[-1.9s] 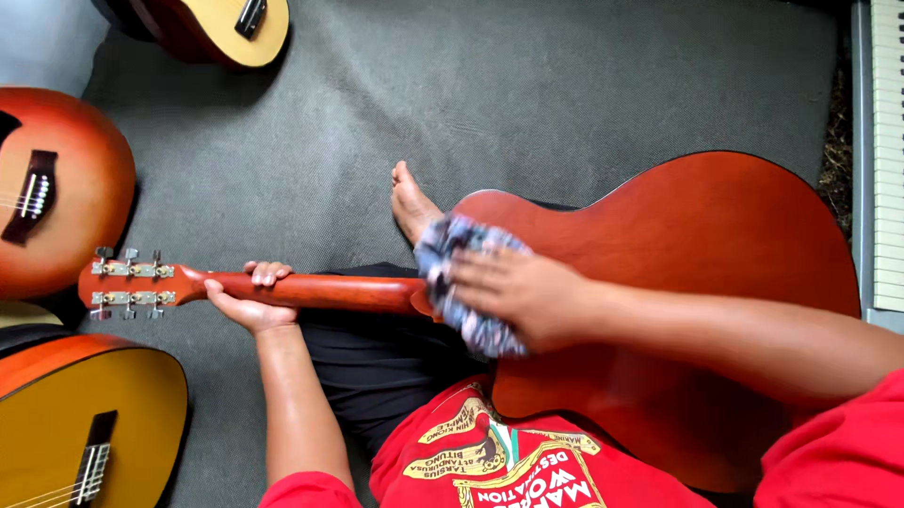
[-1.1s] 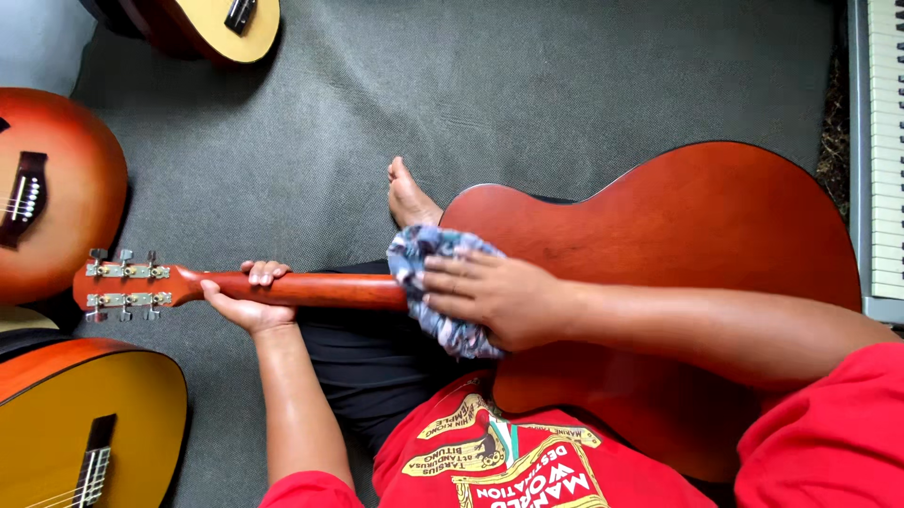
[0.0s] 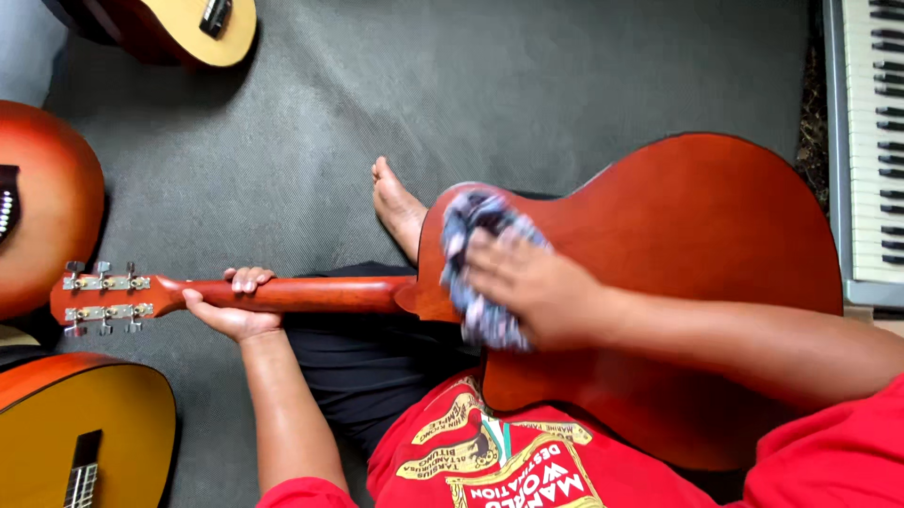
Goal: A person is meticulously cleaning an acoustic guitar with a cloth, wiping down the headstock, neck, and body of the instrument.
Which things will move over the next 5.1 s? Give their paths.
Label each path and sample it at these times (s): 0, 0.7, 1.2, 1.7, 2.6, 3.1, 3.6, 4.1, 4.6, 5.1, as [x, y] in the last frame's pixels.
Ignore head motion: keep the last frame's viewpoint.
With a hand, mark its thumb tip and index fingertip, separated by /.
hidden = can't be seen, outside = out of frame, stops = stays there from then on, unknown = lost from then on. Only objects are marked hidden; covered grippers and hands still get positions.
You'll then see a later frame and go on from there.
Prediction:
blue patterned cloth: [492, 267] [451, 289] [484, 219] [504, 214] [505, 305] [536, 228] [529, 246] [485, 312] [446, 294] [457, 236]
right hand: [519, 319]/[467, 277] [469, 330]/[430, 296] [493, 267]/[453, 221] [511, 265]/[469, 224] [520, 356]/[480, 324] [540, 285]/[501, 242] [546, 305]/[500, 265] [530, 351]/[468, 330] [479, 331]/[425, 305] [484, 285]/[429, 252]

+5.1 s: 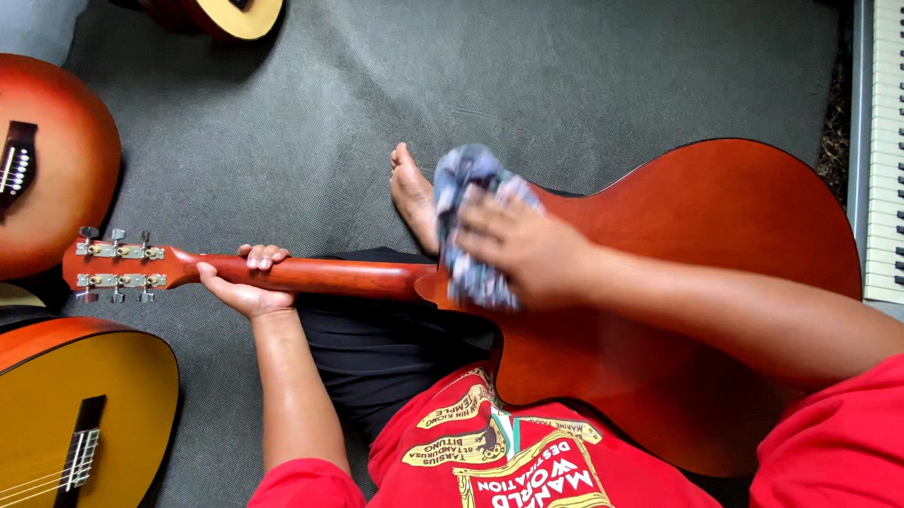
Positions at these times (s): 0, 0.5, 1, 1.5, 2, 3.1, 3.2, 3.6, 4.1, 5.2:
blue patterned cloth: [482, 226] [509, 202] [504, 210] [479, 272] [488, 293] [514, 260] [505, 329] [538, 226] [544, 227] [522, 306]
right hand: [505, 277]/[453, 239] [523, 240]/[486, 193] [524, 257]/[485, 222] [513, 311]/[463, 286] [506, 332]/[464, 302] [537, 310]/[486, 272] [541, 366]/[481, 339] [549, 279]/[508, 241] [554, 283]/[517, 242] [553, 350]/[504, 318]

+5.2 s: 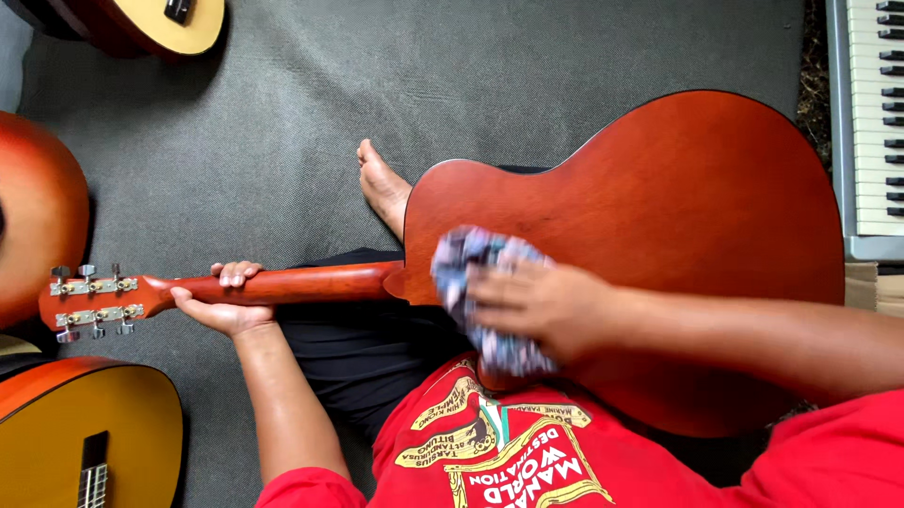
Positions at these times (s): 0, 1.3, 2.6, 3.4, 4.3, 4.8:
reddish-brown cutaway acoustic guitar: [552, 275] [553, 276] [552, 272] [549, 274] [538, 278] [534, 279]
blue patterned cloth: [490, 298] [527, 208] [522, 203] [501, 330] [569, 243] [535, 333]
right hand: [527, 339]/[473, 313] [534, 266]/[488, 230] [536, 252]/[487, 215] [546, 367]/[478, 345] [581, 293]/[536, 256] [556, 384]/[510, 346]

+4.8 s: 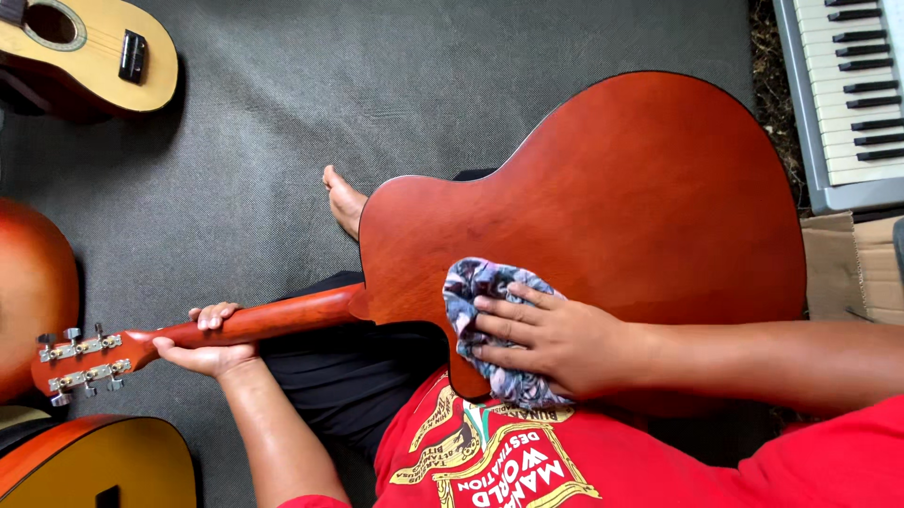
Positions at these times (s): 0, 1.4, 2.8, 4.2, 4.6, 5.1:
blue patterned cloth: [501, 329] [510, 317] [511, 305] [624, 137] [551, 268] [511, 327]
right hand: [529, 377]/[477, 346] [537, 358]/[482, 325] [535, 347]/[483, 313] [606, 200]/[583, 135] [575, 321]/[521, 279] [534, 373]/[488, 341]

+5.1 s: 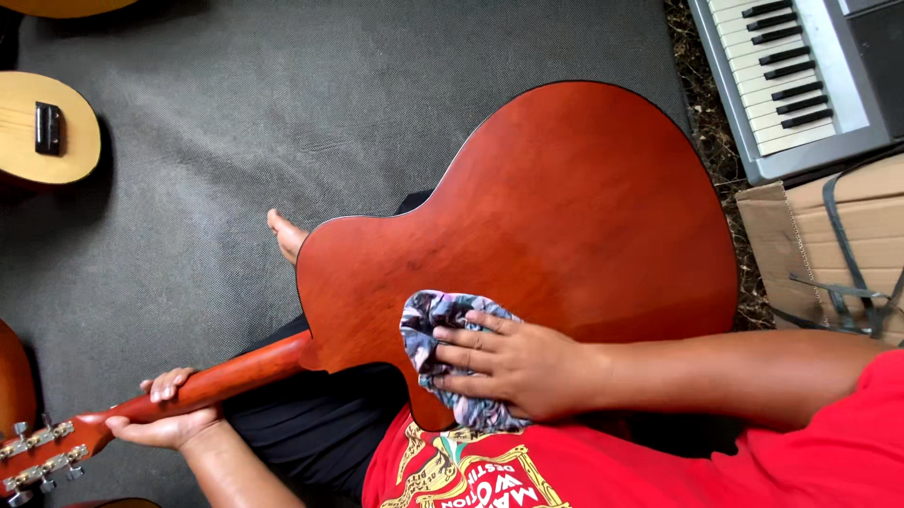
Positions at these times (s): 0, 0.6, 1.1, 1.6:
blue patterned cloth: [458, 357] [587, 109] [584, 119] [469, 333]
left hand: [111, 422]/[144, 392] [116, 419]/[149, 390] [117, 422]/[152, 378] [149, 380]/[163, 376]
right hand: [487, 399]/[437, 376] [596, 131]/[576, 68] [588, 141]/[574, 76] [497, 365]/[451, 339]

